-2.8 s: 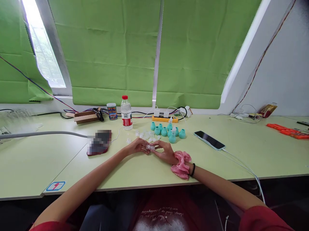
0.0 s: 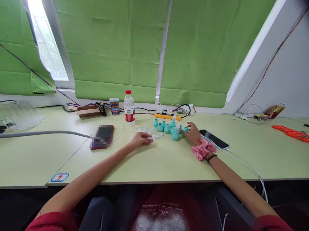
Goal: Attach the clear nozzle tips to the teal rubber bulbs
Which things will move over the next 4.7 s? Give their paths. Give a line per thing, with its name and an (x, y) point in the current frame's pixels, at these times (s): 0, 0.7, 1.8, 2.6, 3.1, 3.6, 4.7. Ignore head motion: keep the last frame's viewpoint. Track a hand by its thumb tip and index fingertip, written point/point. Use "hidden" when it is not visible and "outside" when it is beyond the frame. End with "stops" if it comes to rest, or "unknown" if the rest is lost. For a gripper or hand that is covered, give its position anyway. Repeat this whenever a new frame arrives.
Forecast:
teal rubber bulb: (186, 130) (159, 142) hidden (166, 139) (165, 138) (164, 141) (166, 144)
clear nozzle tip: (150, 138) (149, 135) (157, 142) (161, 130) (157, 137) (156, 139) (158, 143)
left hand: (153, 140)/(153, 138) (151, 133)/(153, 135) (159, 144)/(161, 142) (152, 140)/(155, 134) (154, 139)/(156, 136) (153, 138)/(156, 138) (156, 141)/(159, 142)
right hand: (183, 129)/(187, 123) (159, 144)/(157, 140) unknown

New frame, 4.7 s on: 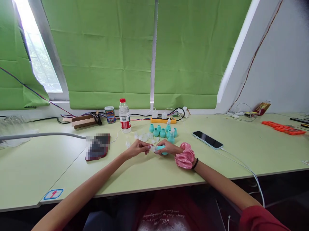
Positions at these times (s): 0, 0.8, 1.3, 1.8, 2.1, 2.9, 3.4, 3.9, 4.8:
teal rubber bulb: (162, 150) (180, 134) (180, 134) (181, 137) stops
clear nozzle tip: (154, 149) (180, 124) (183, 127) (184, 128) stops
left hand: (151, 148)/(154, 148) (144, 146)/(148, 140) (145, 147)/(148, 139) (141, 143)/(142, 137) (141, 138)/(142, 133) (144, 135)/(147, 133) (145, 142)/(149, 139) (141, 141)/(144, 135) (145, 140)/(145, 140)
right hand: (155, 151)/(155, 152) (180, 128)/(177, 127) (180, 128)/(180, 128) (179, 128)/(183, 124) (181, 124)/(187, 119) (143, 148)/(143, 141) (150, 146)/(146, 142) (149, 145)/(147, 142) (149, 144)/(148, 137)

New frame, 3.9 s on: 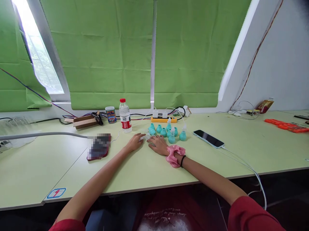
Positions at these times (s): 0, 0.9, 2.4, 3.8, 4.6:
left hand: (142, 140)/(145, 134) (145, 140)/(146, 139) (147, 142)/(150, 140) (148, 144)/(153, 139) (150, 144)/(150, 137)

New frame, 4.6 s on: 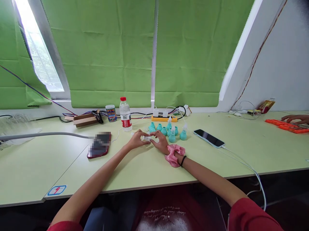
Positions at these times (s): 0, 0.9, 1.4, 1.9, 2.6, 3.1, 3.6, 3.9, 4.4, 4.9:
teal rubber bulb: (164, 131) (164, 131) hidden hidden (156, 140) (158, 141) (157, 141) (157, 142) (160, 145) (160, 142)
clear nozzle tip: (147, 139) (147, 138) (144, 134) (143, 131) (148, 133) (152, 138) (152, 139) (152, 139) (152, 139) (156, 133)
left hand: (150, 143)/(150, 136) (151, 140)/(150, 138) (148, 135)/(146, 132) (145, 129)/(144, 134) (149, 130)/(148, 133) (150, 135)/(151, 136) (150, 137)/(151, 137) (152, 137)/(153, 138) (153, 139)/(155, 139) (147, 141)/(147, 138)
right hand: (151, 140)/(149, 136) (151, 140)/(149, 136) (151, 126)/(151, 121) unknown

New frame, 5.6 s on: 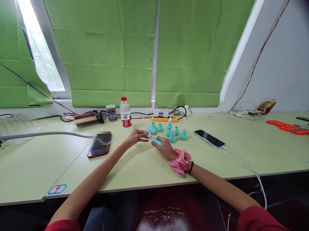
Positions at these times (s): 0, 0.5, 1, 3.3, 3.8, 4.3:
teal rubber bulb: (158, 142) (158, 142) (159, 146) (163, 125) stops
left hand: (148, 134)/(150, 135) (149, 134)/(151, 136) (149, 133)/(152, 135) (145, 140)/(147, 136) stops
right hand: (153, 142)/(154, 144) (153, 142)/(154, 143) (154, 138)/(153, 142) (161, 116)/(162, 115) (166, 109)/(168, 107) (165, 117)/(167, 114)

